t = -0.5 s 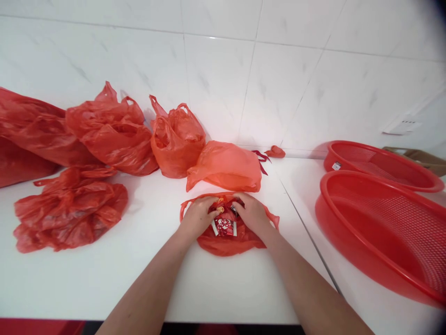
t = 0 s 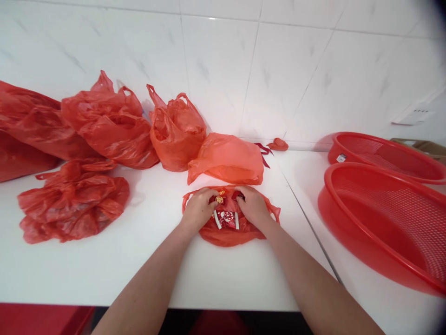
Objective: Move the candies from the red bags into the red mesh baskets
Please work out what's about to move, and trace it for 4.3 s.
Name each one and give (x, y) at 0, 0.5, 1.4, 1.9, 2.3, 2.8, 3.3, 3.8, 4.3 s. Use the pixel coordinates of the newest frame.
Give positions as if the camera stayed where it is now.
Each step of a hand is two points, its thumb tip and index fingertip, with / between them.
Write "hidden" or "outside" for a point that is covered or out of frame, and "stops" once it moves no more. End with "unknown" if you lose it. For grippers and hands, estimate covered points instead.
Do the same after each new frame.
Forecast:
small dark red and gold candy: (238, 196) (225, 196) (222, 194) (209, 194) (214, 192) (215, 192) (221, 197) (224, 201) (224, 203)
small orange-red candy: (220, 198) hidden hidden hidden (232, 196) (230, 194) (228, 202) stops
left hand: (215, 202)/(221, 197) (219, 200)/(222, 197) (218, 198)/(221, 196) (211, 198)/(212, 195) (214, 195)/(215, 195) (215, 194)/(217, 189) (220, 196)/(222, 191) (220, 196)/(224, 194) (219, 199)/(221, 202)
right hand: (241, 198)/(232, 189) (233, 194)/(230, 196) (236, 192)/(230, 195) (228, 200)/(218, 191) (232, 194)/(226, 193) (234, 197)/(227, 189) (231, 195)/(227, 192) (232, 195)/(230, 199) (231, 197)/(231, 203)

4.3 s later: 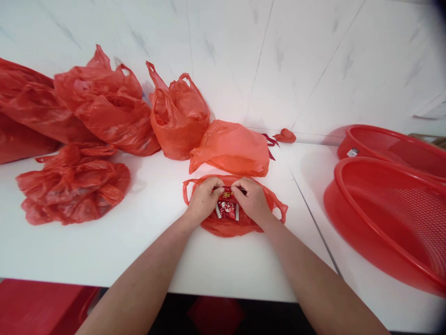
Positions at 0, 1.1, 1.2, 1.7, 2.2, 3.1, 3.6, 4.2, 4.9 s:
red and white candy packet: (228, 208) (228, 208) (229, 208) (217, 185) (215, 185) (210, 181) (223, 197) stops
small dark red and gold candy: (226, 194) (239, 185) (238, 187) (233, 191) (229, 202) hidden hidden hidden hidden
small orange-red candy: (230, 193) (230, 193) (230, 193) (230, 193) (230, 193) (228, 190) (241, 183) (226, 186) (232, 188)
left hand: (221, 189)/(223, 192) (232, 201)/(226, 197) (236, 215)/(231, 203) (221, 187)/(219, 184) (214, 186)/(219, 182) (206, 183)/(212, 179) (215, 195)/(225, 195) (219, 184)/(221, 190) (230, 190)/(234, 194)
right hand: (234, 187)/(234, 193) (245, 182)/(242, 184) (245, 184)/(242, 184) (245, 186)/(237, 183) (232, 199)/(226, 198) (232, 192)/(232, 191) (239, 183)/(242, 187) (238, 184)/(238, 191) (240, 184)/(242, 194)

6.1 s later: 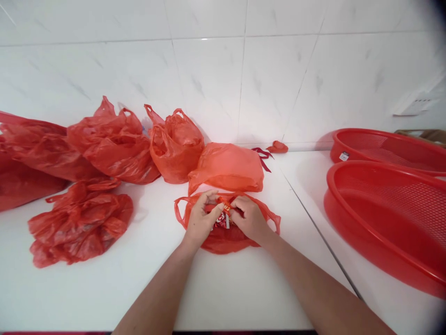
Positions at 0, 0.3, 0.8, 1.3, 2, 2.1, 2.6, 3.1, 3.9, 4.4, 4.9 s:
red and white candy packet: (222, 221) (218, 221) (233, 202) (224, 217) (236, 203) (238, 203) (222, 212) (221, 220) (224, 211) (224, 213) (220, 218)
small orange-red candy: (225, 207) (209, 199) (205, 197) (214, 202) (221, 210) (224, 212) hidden hidden hidden hidden hidden
left hand: (221, 205)/(220, 199) (208, 199)/(209, 199) (203, 197)/(206, 191) (210, 201)/(213, 196) (216, 211)/(225, 209) (215, 215)/(224, 217) (222, 208)/(226, 211) (220, 206)/(219, 212) (233, 220)/(231, 211) (233, 222)/(229, 216) (230, 219)/(227, 220)
right hand: (233, 210)/(235, 216) (226, 211)/(224, 206) (234, 207)/(232, 203) (230, 220)/(218, 209) (236, 202)/(239, 201) (237, 202)/(241, 201) (227, 213)/(231, 208) (229, 207)/(238, 214) (229, 206)/(235, 209) (229, 208)/(232, 210) (228, 210)/(230, 214)

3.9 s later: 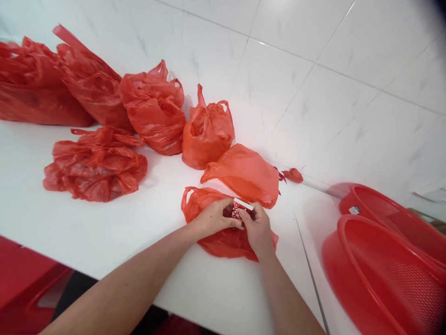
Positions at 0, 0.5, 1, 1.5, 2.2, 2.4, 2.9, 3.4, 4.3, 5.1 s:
red and white candy packet: (240, 211) (240, 213) (235, 216) (232, 221) (231, 224) (231, 224) (231, 221) (240, 213) (240, 207) (240, 209)
left hand: (242, 224)/(242, 214) (240, 225)/(238, 218) (239, 221)/(236, 221) (236, 212)/(236, 214) (234, 209)/(233, 214) (234, 209)/(234, 214) (235, 207)/(234, 211) (241, 217)/(242, 214) (239, 211)/(235, 210) (242, 216)/(238, 214)
right hand: (241, 209)/(244, 213) (241, 211)/(242, 213) (240, 212)/(239, 216) (240, 212)/(240, 219) (241, 211)/(242, 221) (244, 209)/(244, 221) (242, 212)/(239, 215) (251, 206)/(248, 209) (240, 210)/(242, 207) (243, 209)/(240, 207)

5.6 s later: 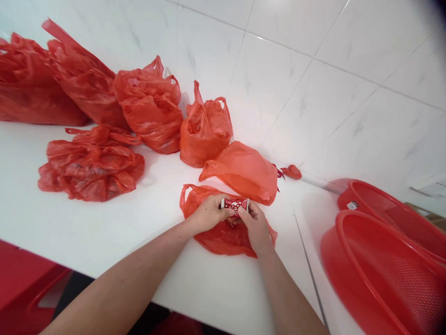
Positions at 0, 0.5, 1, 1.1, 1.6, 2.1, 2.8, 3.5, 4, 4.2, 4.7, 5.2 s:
red and white candy packet: (235, 206) (242, 204) (239, 203) (239, 203) (239, 204) (239, 204) (239, 206) (239, 206) (240, 206) (239, 203) (248, 204) (245, 206)
small orange-red candy: hidden hidden hidden hidden hidden hidden hidden hidden hidden hidden (224, 208) (224, 196)
left hand: (241, 211)/(237, 212) (240, 213)/(239, 211) (236, 211)/(238, 211) (237, 211)/(238, 212) (240, 211)/(240, 212) (238, 212)/(240, 213) (237, 209)/(235, 210) (238, 210)/(238, 209) (239, 211)/(240, 214) (236, 206)/(235, 210) (222, 213)/(226, 211) (218, 199)/(225, 196)
right hand: (239, 208)/(237, 207) (243, 205)/(241, 204) (241, 207)/(239, 204) (240, 208)/(239, 204) (238, 209)/(238, 205) (239, 209)/(239, 207) (238, 209)/(238, 207) (241, 208)/(239, 206) (243, 207)/(241, 205) (243, 206)/(241, 204) (250, 204)/(253, 199) (248, 206)/(253, 208)

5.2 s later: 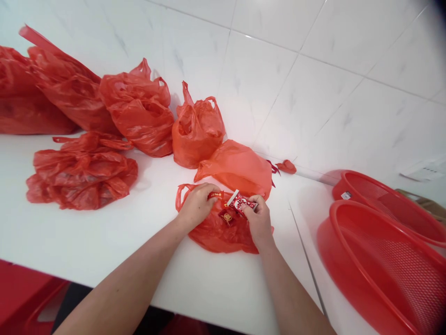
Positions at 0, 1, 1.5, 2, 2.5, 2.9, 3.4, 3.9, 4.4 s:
red and white candy packet: (240, 204) (236, 204) (231, 216) (230, 216) (233, 219) (232, 222) (237, 217) (235, 218) (224, 211)
small orange-red candy: (220, 195) hidden hidden hidden hidden hidden (227, 205) (217, 189) (226, 195)
left hand: (213, 198)/(221, 195) (223, 199)/(225, 205) (229, 204)/(231, 206) (228, 205)/(226, 209) (228, 205)/(228, 211) (229, 208)/(230, 212) (220, 207)/(225, 206) (216, 193)/(221, 190) (222, 195)/(226, 193)
right hand: (243, 204)/(248, 205) (236, 206)/(242, 205) (235, 207)/(237, 209) (236, 206)/(238, 208) (235, 206)/(233, 210) (234, 208)/(233, 213) (241, 201)/(239, 207) (242, 201)/(240, 202) (239, 203)/(235, 201)

